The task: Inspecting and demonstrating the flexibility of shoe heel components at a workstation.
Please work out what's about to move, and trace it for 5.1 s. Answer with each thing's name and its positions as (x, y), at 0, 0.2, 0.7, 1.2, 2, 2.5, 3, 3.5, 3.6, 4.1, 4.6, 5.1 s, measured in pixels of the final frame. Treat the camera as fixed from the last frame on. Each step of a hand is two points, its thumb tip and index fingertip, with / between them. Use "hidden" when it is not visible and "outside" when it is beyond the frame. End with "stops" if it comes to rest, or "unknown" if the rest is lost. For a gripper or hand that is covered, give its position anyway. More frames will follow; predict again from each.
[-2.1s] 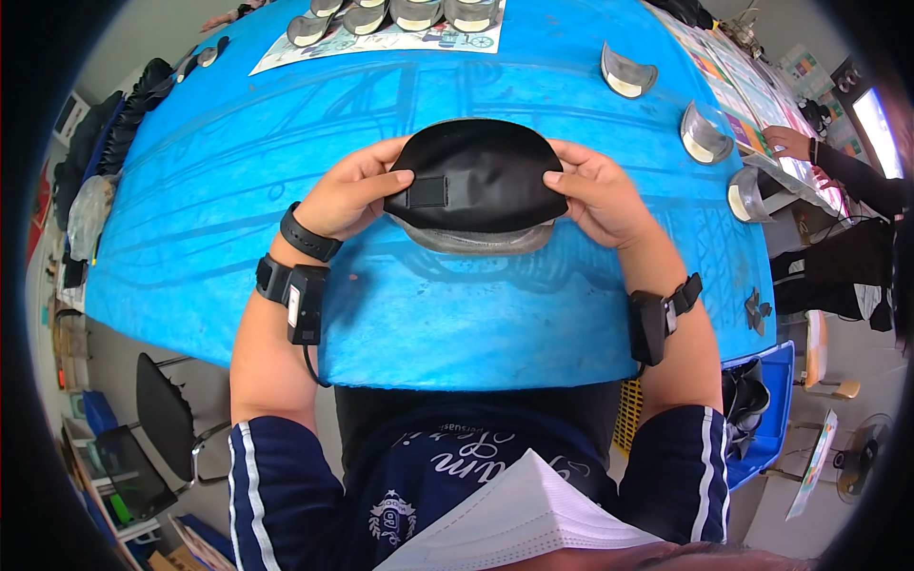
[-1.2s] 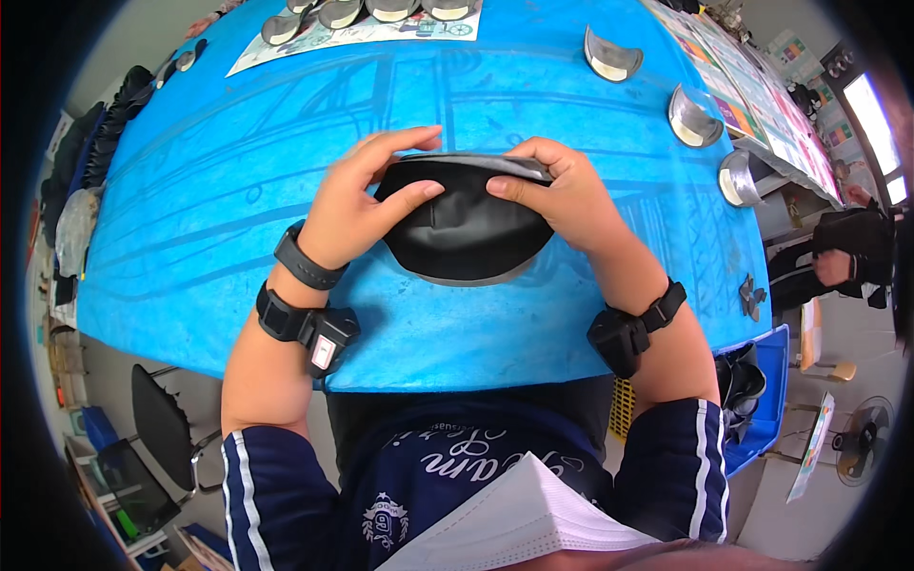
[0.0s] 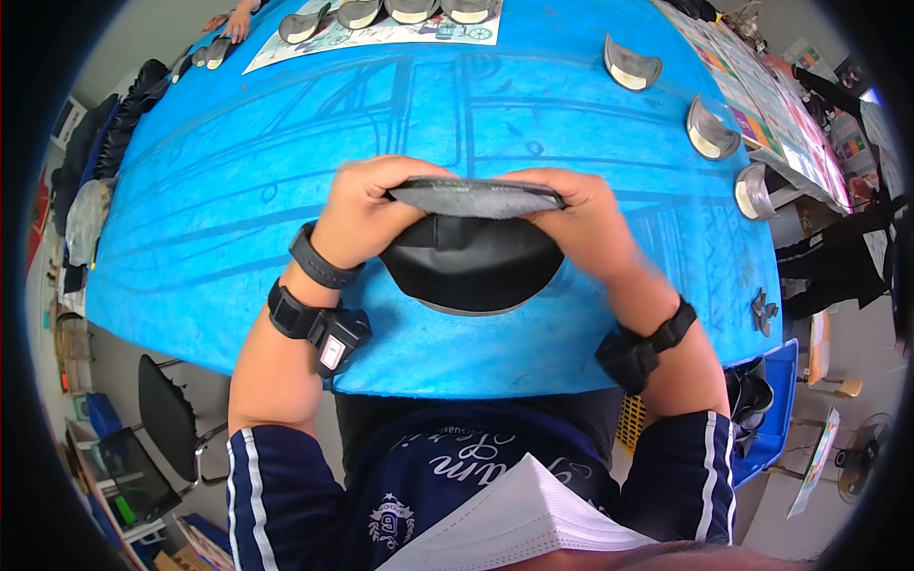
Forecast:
black leather heel piece with grey lining: (473, 247) (476, 232) (477, 267) (471, 263) (478, 268) (482, 290) (469, 249) (465, 212) (475, 208) (470, 235) (494, 171) (477, 197)
left hand: (440, 199)/(448, 167) (409, 185)/(435, 163) (457, 226)/(463, 201) (456, 208)/(482, 176) (456, 209)/(472, 189) (468, 238)/(485, 214) (440, 185)/(448, 168) (408, 158)/(415, 134) (414, 138)/(422, 120) (433, 179)/(416, 94) (454, 181)/(451, 143) (423, 166)/(427, 140)
right hand: (511, 208)/(497, 174) (543, 180)/(510, 161) (522, 217)/(500, 192) (492, 229)/(492, 185) (490, 220)/(500, 192) (496, 239)/(493, 216) (500, 205)/(499, 187) (546, 160)/(567, 93) (542, 168)/(585, 96) (502, 206)/(504, 148) (526, 164)/(552, 130) (532, 169)/(528, 153)

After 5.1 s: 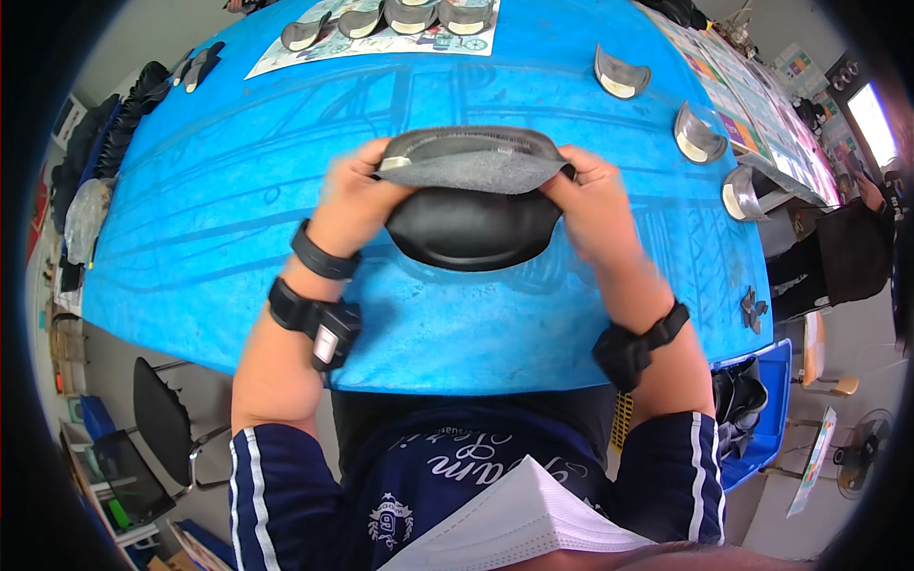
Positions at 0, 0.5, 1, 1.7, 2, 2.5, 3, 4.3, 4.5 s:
black leather heel piece with grey lining: (473, 200) (471, 227) (486, 240) (486, 262) (484, 272) (483, 279) (480, 253) (498, 165) (452, 163)
left hand: (423, 170)/(426, 146) (410, 193)/(435, 170) (429, 220)/(456, 201) (435, 213)/(465, 186) (451, 216)/(473, 196) (461, 230)/(479, 206) (448, 205)/(466, 179) (367, 78)/(355, 66) (339, 62)/(338, 46)
right hand: (524, 173)/(521, 159) (534, 196)/(524, 179) (533, 198)/(528, 189) (528, 211)/(510, 190) (515, 220)/(494, 198) (503, 223)/(491, 210) (512, 209)/(506, 184) (533, 154)/(534, 155) (485, 149)/(486, 145)

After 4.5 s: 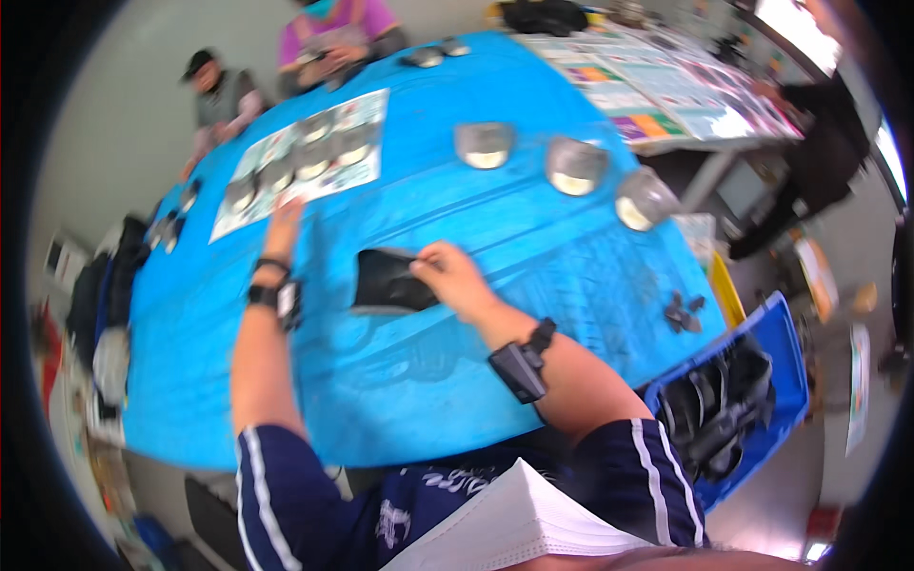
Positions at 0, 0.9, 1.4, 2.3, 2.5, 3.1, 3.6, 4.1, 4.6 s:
black leather heel piece with grey lining: (393, 281) (416, 296) (428, 297) (415, 299) (412, 302) (410, 343) stops
grey heel piece with cream patch: (353, 146) (353, 146) (353, 146) (395, 139) (410, 151) (506, 221) stops
grey heel piece with cream patch: (311, 160) (311, 160) (311, 160) (311, 160) (311, 160) (311, 160) (348, 151) (387, 157) (451, 183)
left hand: (303, 209)/(300, 194) (339, 160)/(329, 155) (404, 162)/(370, 147) (373, 150)/(373, 151) (383, 165)/(384, 167) (460, 231)/(470, 235) (332, 168)/(337, 170) (362, 175)/(367, 177) (388, 180)/(395, 177)
right hand: (413, 264)/(417, 259) (445, 280)/(449, 273) (457, 285)/(463, 279) (444, 287)/(448, 279) (441, 294)/(443, 286) (440, 319)/(439, 310) stops

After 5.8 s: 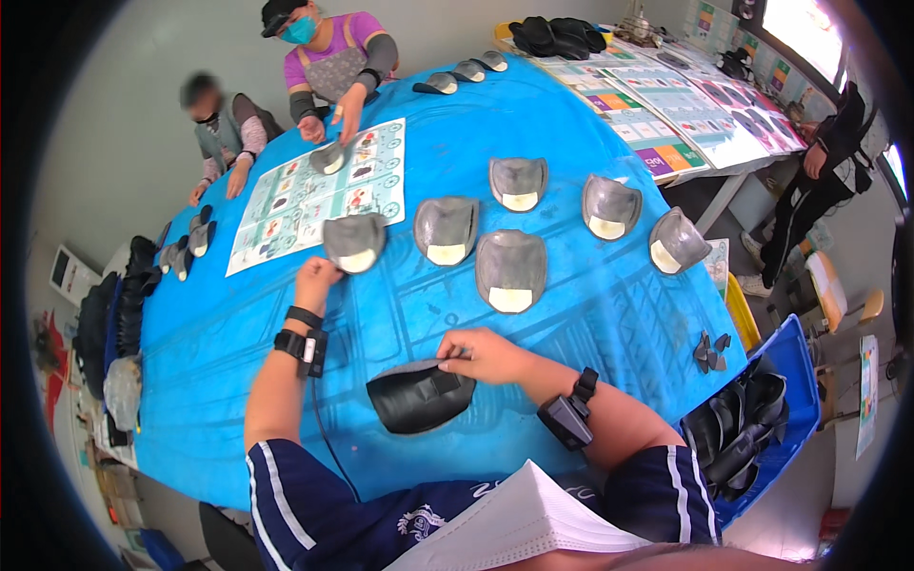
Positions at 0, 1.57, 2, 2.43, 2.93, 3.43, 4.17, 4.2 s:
black leather heel piece with grey lining: (420, 397) (422, 379) (419, 379) (418, 382) (425, 380) (424, 372) (419, 385) (419, 384)
grey heel piece with cream patch: (354, 241) (375, 281) stops
left hand: (330, 260)/(332, 265) (384, 366)/(384, 339) (382, 365)/(384, 341) (383, 370)/(386, 346) (389, 370)/(393, 348) (393, 369)/(397, 345) (388, 374)/(392, 358) (388, 373)/(391, 359)
right hand: (443, 367)/(442, 358) (547, 250)/(535, 282) (644, 232)/(668, 208) (505, 193)/(520, 160) (457, 209)/(468, 195) (414, 329)/(400, 293) (424, 370)/(441, 335) (426, 360)/(437, 329)

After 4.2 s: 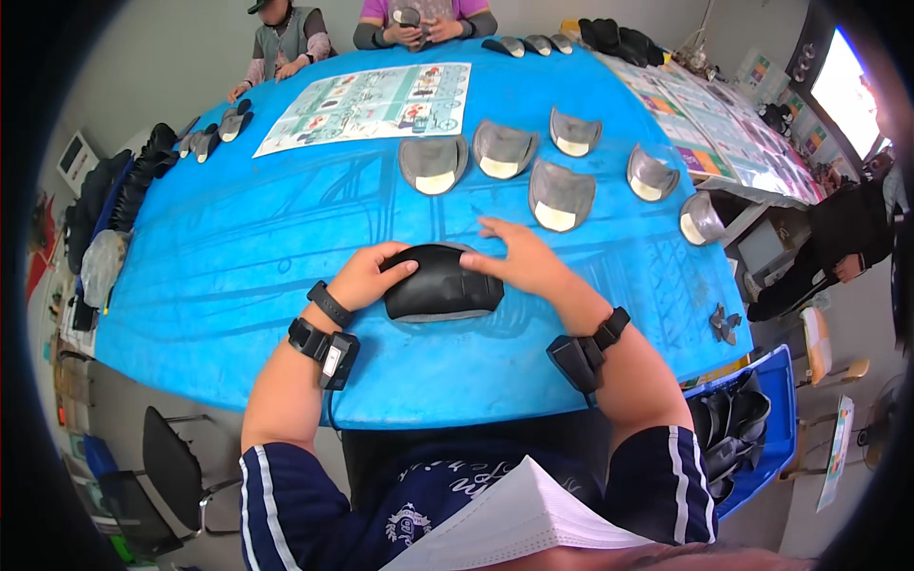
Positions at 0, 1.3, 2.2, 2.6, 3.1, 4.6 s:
black leather heel piece with grey lining: (443, 283) (455, 267) (453, 289) (440, 308) (447, 291) (295, 150)
left hand: (413, 264)/(418, 254) (271, 194)/(278, 161) (430, 262)/(431, 244) (423, 274)/(426, 263) (415, 263)/(418, 253) (266, 197)/(267, 194)
right hand: (464, 250)/(479, 227) (628, 168)/(615, 150) (471, 260)/(466, 244) (453, 277)/(449, 267) (467, 252)/(480, 196) (532, 208)/(581, 154)

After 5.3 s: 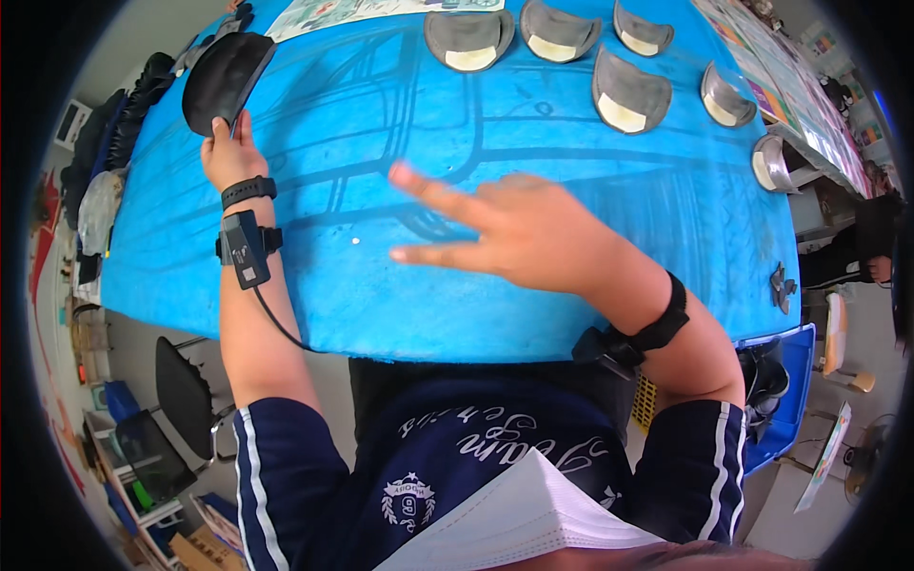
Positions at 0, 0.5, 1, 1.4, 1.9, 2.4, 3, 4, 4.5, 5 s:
black leather heel piece with grey lining: (226, 83) (211, 88) (186, 93) (137, 135) (452, 142) (459, 153) (484, 143) (446, 193) (431, 169) (483, 140)
left hand: (215, 116)/(220, 118) (202, 124)/(209, 121) (181, 132)/(191, 125) (160, 165)/(167, 157) (389, 108)/(399, 112) (407, 124)/(412, 129) (430, 177)/(452, 129) (367, 151)/(386, 127) unknown
right hand: (480, 230)/(405, 242) (587, 164)/(564, 80) (698, 89)/(732, 48) (845, 194)/(846, 139) (525, 146)/(520, 79) (511, 145)/(513, 100) (508, 161)/(513, 141) (482, 156)/(487, 142) (418, 111)/(416, 109) (388, 163)/(410, 167)

